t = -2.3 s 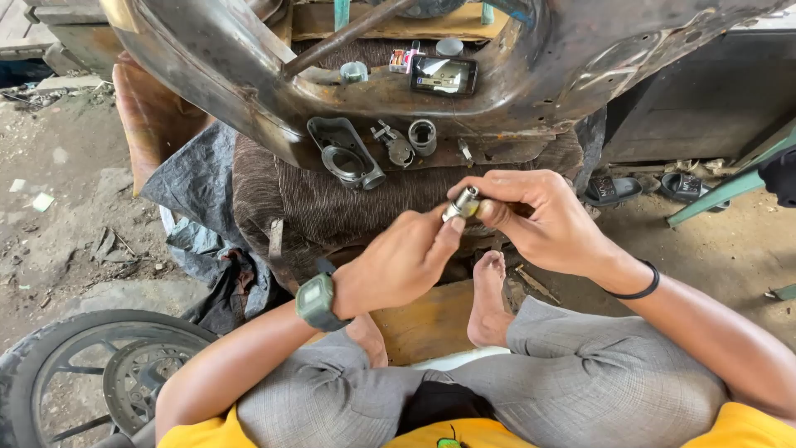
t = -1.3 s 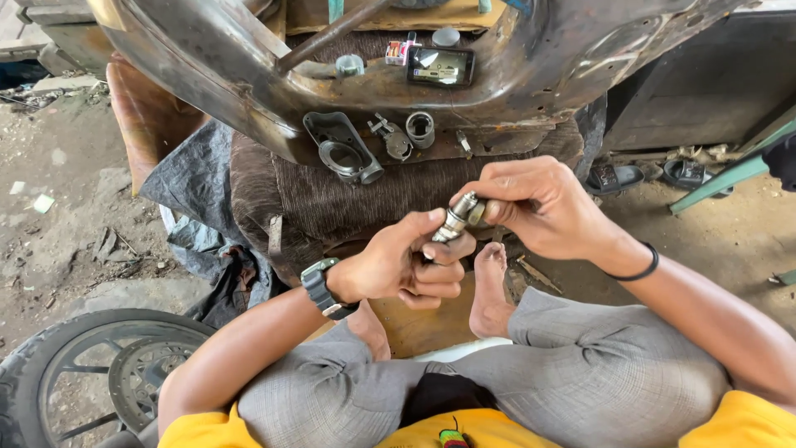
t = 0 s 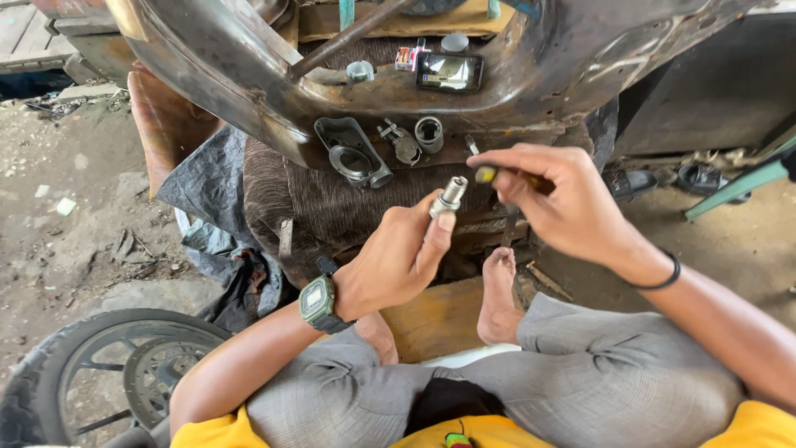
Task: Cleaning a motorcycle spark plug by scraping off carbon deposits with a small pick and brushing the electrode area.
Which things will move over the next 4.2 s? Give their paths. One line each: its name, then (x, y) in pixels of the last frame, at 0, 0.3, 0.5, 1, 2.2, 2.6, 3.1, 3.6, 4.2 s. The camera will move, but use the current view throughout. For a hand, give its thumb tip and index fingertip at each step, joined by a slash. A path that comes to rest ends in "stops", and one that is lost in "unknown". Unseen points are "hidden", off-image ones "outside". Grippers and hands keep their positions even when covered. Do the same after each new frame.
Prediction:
metal spark plug: (448, 197) (450, 197) (444, 195) (448, 192) (422, 170) (443, 186) (433, 185) (439, 191) (415, 184)
small yellow-handled brush: (525, 179) (514, 200) (524, 191) (521, 186) (521, 188) (487, 208) (487, 208) (491, 211) (500, 190)
left hand: (443, 214)/(452, 226) (451, 215)/(447, 231) (446, 210)/(434, 239) (444, 205)/(430, 236) (422, 190)/(435, 197) (445, 215)/(443, 186) (438, 213)/(436, 189) (442, 220)/(443, 196) (421, 209)/(420, 185)
right hand: (493, 174)/(471, 164) (481, 197)/(461, 171) (491, 187)/(474, 164) (492, 184)/(476, 158) (487, 189)/(491, 148) (468, 218)/(478, 191) (470, 221)/(481, 196) (470, 223)/(479, 207) (485, 200)/(500, 194)

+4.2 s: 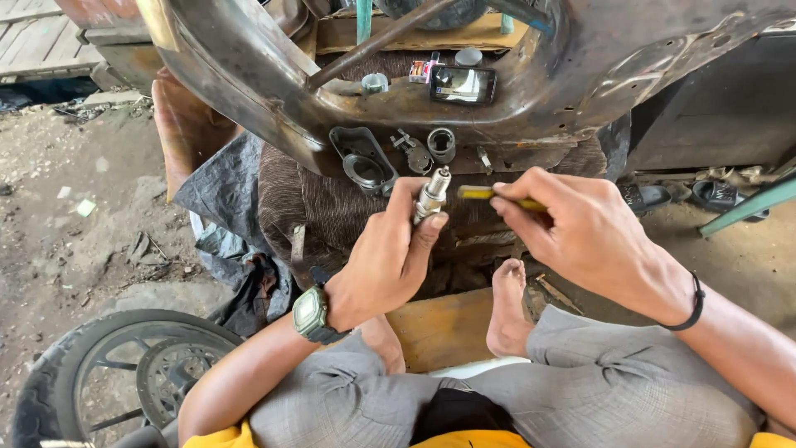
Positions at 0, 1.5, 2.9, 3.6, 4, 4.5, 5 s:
metal spark plug: (433, 193) (441, 217) (446, 229) (442, 220) (440, 219) (449, 218) (452, 216)
small yellow-handled brush: (516, 200) (496, 202) (503, 201) (488, 194) (496, 196) (492, 213) (494, 209)
left hand: (438, 217)/(437, 194) (437, 234)/(441, 248) (437, 242)/(456, 268) (433, 235)/(458, 254) (431, 236)/(453, 255) (449, 234)/(452, 246) (452, 232)/(462, 243)
right hand: (501, 210)/(516, 205) (494, 211)/(509, 213) (503, 200)/(512, 211) (489, 193)/(500, 205) (497, 200)/(511, 208) (492, 223)/(516, 231) (495, 222)/(513, 226)

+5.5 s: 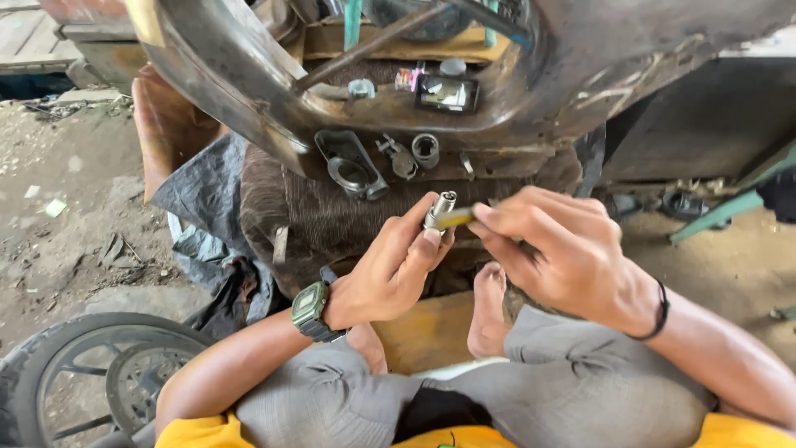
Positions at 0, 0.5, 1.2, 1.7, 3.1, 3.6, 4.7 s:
metal spark plug: (440, 212) (447, 219) (442, 218) (444, 217) (452, 224) (443, 219) (445, 224)
small yellow-handled brush: (473, 214) (466, 225) (492, 189) (476, 223) (472, 227) (492, 203) (477, 232)
left hand: (435, 226)/(439, 244) (441, 239)/(444, 249) (438, 230)/(442, 252) (438, 234)/(441, 246) (444, 242)/(462, 248) (434, 235)/(454, 244) (436, 240)/(452, 249)
right hand: (480, 229)/(484, 217) (466, 242)/(488, 242) (495, 198)/(507, 196) (481, 233)/(490, 225) (476, 225)/(483, 234) (496, 205)/(503, 216) (481, 232)/(491, 239)

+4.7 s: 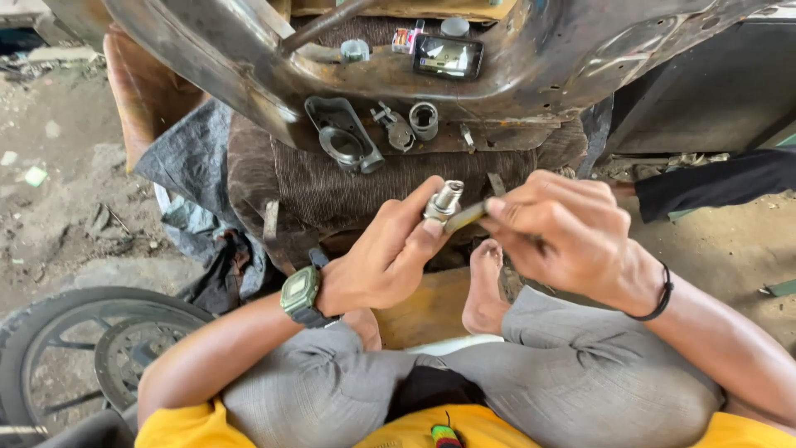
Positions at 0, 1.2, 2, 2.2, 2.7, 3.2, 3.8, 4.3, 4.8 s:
metal spark plug: (443, 202) (451, 206) (457, 209) (456, 210) (468, 193) (471, 207) (475, 211) (481, 269) (469, 199)
small yellow-handled brush: (479, 212) (488, 195) (507, 208) (517, 212) (493, 199) (522, 207) (510, 216) (536, 253) (503, 210)
left hand: (433, 220)/(449, 229) (446, 217)/(476, 229) (465, 232)/(471, 217) (470, 234)/(467, 216) (474, 220)/(461, 202) (461, 219)/(476, 223) (471, 229)/(449, 210) (468, 269)/(506, 299) (460, 217)/(437, 205)
right hand: (484, 212)/(493, 220) (478, 203)/(489, 197) (480, 219)/(461, 177) (479, 221)/(460, 176) (475, 206)/(465, 174) (495, 217)/(483, 193) (482, 223)/(469, 194) (509, 270)/(478, 244) (471, 217)/(462, 182)

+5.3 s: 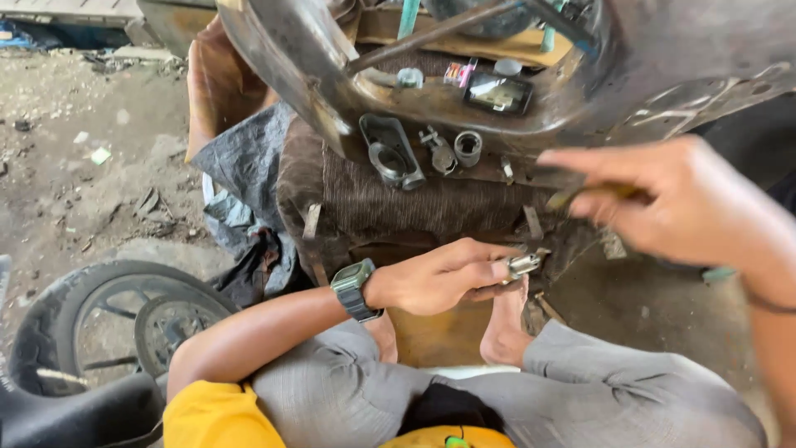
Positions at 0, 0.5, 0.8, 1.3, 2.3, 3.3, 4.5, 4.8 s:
metal spark plug: (520, 265) (511, 237) (506, 223) (450, 217) (438, 206) hidden (518, 310) (484, 279)
small yellow-handled brush: (609, 192) (441, 187) hidden hidden hidden (521, 194) hidden hidden
left hand: (512, 266)/(497, 299) (497, 217)/(497, 239) (499, 231)/(514, 239) (444, 231)/(466, 233) (440, 212)/(454, 230) (485, 226)/(480, 252) (510, 321)/(516, 322) (483, 285)/(484, 302)
right hand: (576, 213)/(546, 161) (385, 200)/(345, 156) (405, 240)/(418, 230) (526, 290)/(530, 291) unknown

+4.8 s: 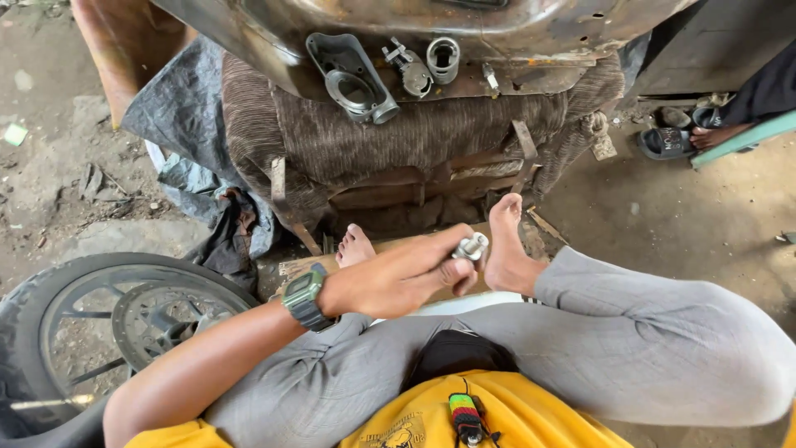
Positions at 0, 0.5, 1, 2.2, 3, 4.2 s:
metal spark plug: (470, 248) (477, 221) (436, 186) (499, 213) (509, 259) (523, 268)
small yellow-handled brush: hidden hidden (178, 38) (553, 215) (549, 256) (555, 263)
left hand: (470, 257)/(473, 273) (477, 228)/(478, 251) (443, 197)/(453, 211) (502, 235)/(480, 247) (514, 278)/(507, 285) (529, 297)/(474, 305)
right hand: (509, 227)/(501, 226) (487, 210)/(495, 209) (314, 106)/(311, 63) (515, 224)/(485, 187) (530, 252)/(492, 241) (538, 259)/(506, 244)

